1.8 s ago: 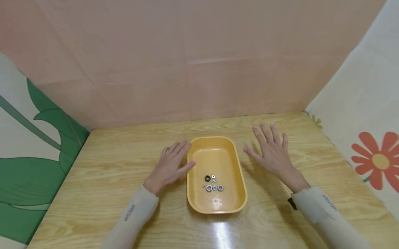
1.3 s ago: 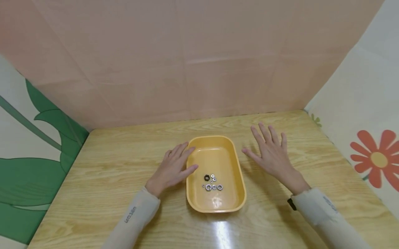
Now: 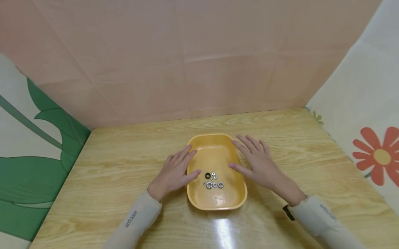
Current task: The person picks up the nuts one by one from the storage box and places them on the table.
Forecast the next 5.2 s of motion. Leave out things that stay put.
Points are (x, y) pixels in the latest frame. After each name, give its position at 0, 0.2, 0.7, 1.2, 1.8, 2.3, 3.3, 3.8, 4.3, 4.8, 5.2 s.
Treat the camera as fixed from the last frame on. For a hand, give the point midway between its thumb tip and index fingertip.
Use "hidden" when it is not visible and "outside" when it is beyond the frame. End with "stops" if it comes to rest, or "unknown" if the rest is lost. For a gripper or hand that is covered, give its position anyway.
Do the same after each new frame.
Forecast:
large silver hex nut: (221, 185) (221, 185) (221, 185) (221, 185) (221, 185) (221, 185) (221, 185) (221, 185) (222, 184) (222, 184) (219, 176)
right hand: (239, 153) (236, 156) (231, 166) (229, 172) (227, 176) (226, 181) (229, 186) (228, 187) (228, 188) (228, 187) (225, 180)

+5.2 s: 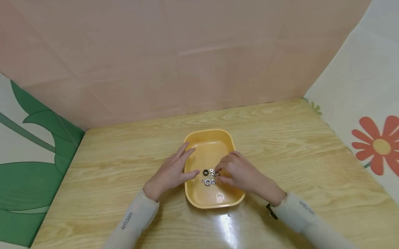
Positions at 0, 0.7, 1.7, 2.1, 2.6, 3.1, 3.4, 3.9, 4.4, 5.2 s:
large silver hex nut: (217, 174) (226, 157) (246, 150) (251, 150) (254, 153) (256, 155) (257, 155) hidden hidden hidden
right hand: (223, 177) (231, 159) (253, 150) (258, 151) (262, 153) (264, 156) (264, 156) (261, 152) (254, 151) (242, 156)

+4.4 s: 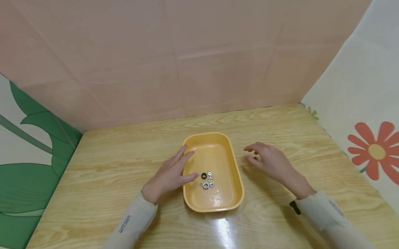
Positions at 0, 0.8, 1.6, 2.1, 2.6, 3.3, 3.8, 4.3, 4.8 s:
right hand: (252, 154) (240, 159) (230, 162) (224, 165) (219, 169) (217, 171) (216, 174) stops

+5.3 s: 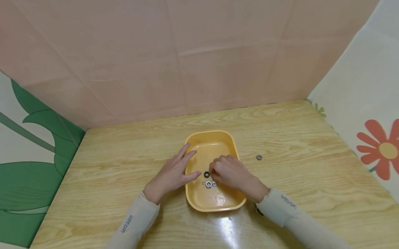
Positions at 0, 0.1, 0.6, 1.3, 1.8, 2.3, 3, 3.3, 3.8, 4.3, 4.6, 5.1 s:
small silver hex nut: (213, 172) (213, 171) (210, 170) (210, 169) (211, 168) (214, 166) (221, 162) (226, 160) (235, 155) (246, 154) (255, 153) (263, 155)
right hand: (220, 175) (220, 175) (217, 171) (216, 170) (216, 169) (221, 167) (229, 163) (234, 161) (243, 157) (254, 156) (261, 155) (270, 156)

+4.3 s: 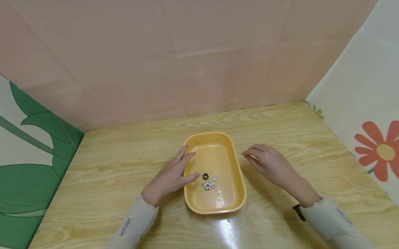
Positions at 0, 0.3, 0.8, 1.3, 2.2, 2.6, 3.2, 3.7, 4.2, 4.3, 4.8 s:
small silver hex nut: (244, 156) (254, 155) (261, 156) (264, 158) stops
right hand: (253, 157) (260, 157) (269, 157) (271, 159) (271, 158) (268, 153) (252, 153) (243, 158) (236, 163) (234, 164) (228, 167)

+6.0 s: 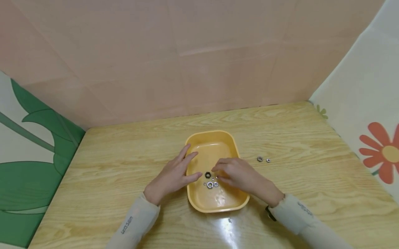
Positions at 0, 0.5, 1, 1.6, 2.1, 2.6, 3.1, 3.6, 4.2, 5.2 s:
small silver hex nut: (218, 177) (218, 177) (218, 177) (218, 176) (218, 176) (218, 174) (219, 172) (221, 170) (230, 163) (242, 160)
right hand: (223, 176) (224, 179) (224, 179) (226, 178) (225, 178) (224, 176) (225, 174) (227, 171) (237, 165) (248, 162)

